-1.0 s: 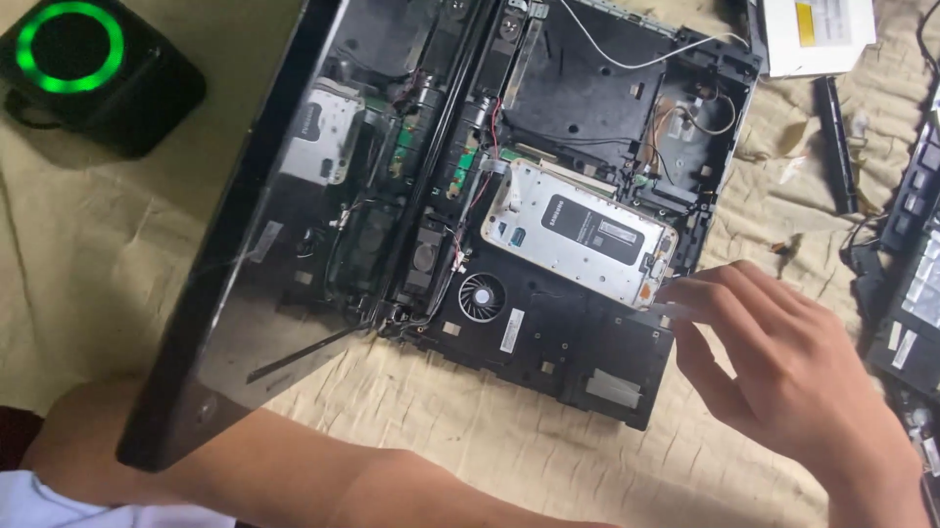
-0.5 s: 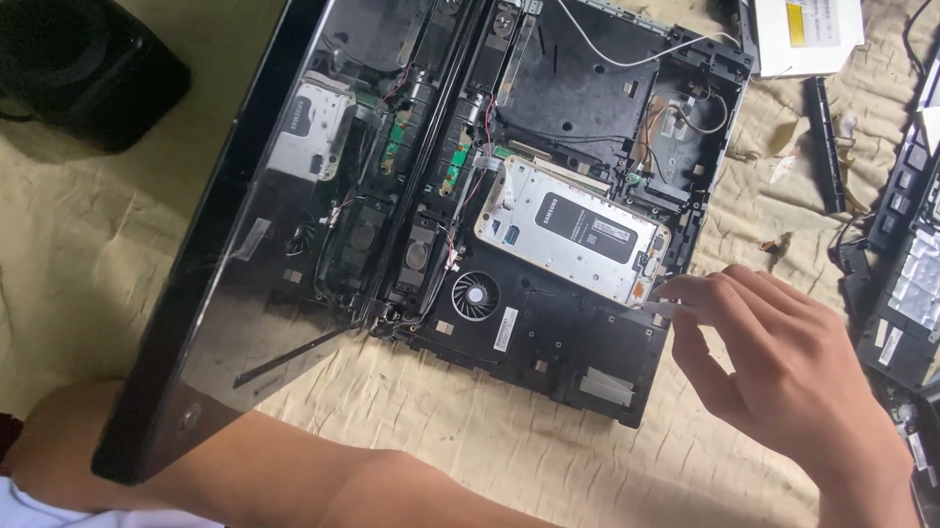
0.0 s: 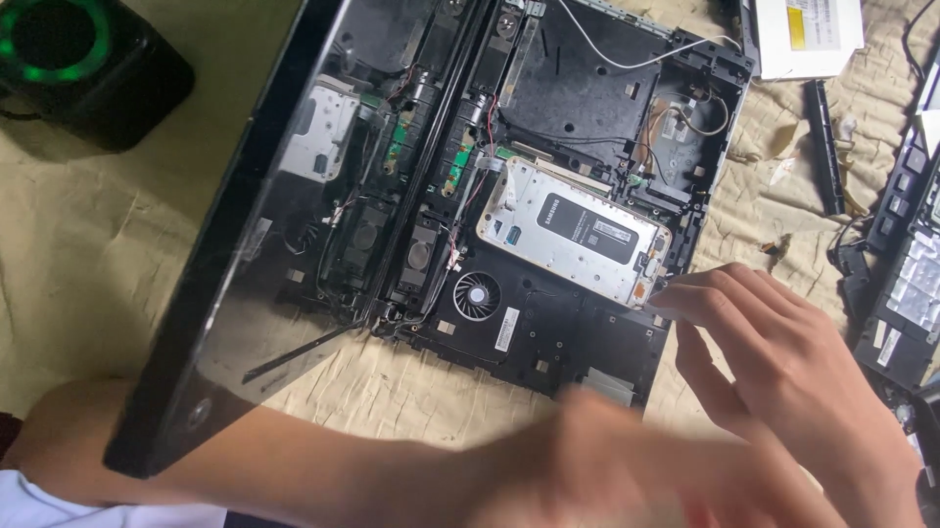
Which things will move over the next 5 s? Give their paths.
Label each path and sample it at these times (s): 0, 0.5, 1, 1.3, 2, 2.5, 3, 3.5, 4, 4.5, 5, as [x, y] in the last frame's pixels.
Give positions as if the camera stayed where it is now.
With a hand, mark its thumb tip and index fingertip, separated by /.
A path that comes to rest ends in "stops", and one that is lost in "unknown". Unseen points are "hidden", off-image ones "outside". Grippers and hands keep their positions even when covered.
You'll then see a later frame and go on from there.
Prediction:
small white screwdriver: [668, 312] hidden hidden hidden [735, 297] [696, 49] [578, 28] [566, 35] [568, 17] [811, 70] [811, 231]
left hand: outside/[849, 506] [615, 338]/[627, 248] [617, 341]/[630, 252] [616, 339]/[633, 252] [615, 343]/[629, 258] [606, 347]/[623, 258] [598, 342]/[621, 259] [597, 341]/[626, 265] [599, 341]/[625, 264] [604, 347]/[629, 266] [603, 344]/[634, 268]
right hand: [683, 327]/[661, 310] [671, 326]/[661, 309] [672, 312]/[671, 304] [672, 324]/[681, 326] [717, 300]/[695, 262] [666, 48]/[658, 56] [565, 24]/[557, 26] [548, 37]/[560, 41] [594, 13]/[580, 61] [804, 75]/[784, 46] [804, 232]/[799, 230]

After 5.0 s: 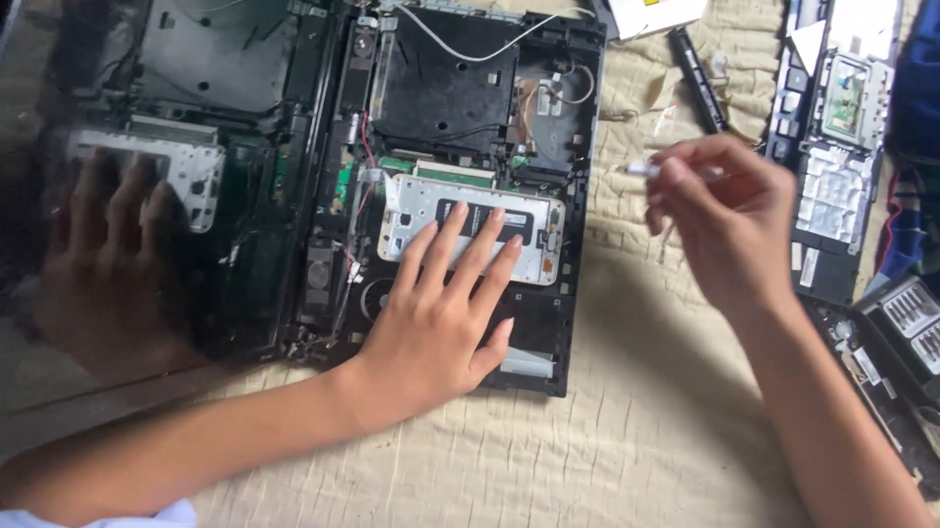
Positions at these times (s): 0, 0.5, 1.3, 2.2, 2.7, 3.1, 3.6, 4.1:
small white screwdriver: [668, 170] [627, 203] [624, 204] [626, 206] [626, 207] [621, 209] [619, 211] [610, 198]
right hand: [662, 172]/[657, 172] [606, 208]/[611, 197] [601, 206]/[607, 201] [602, 207]/[606, 201] [603, 207]/[605, 207] [601, 206]/[602, 201] [599, 204]/[600, 201] [585, 185]/[584, 205]

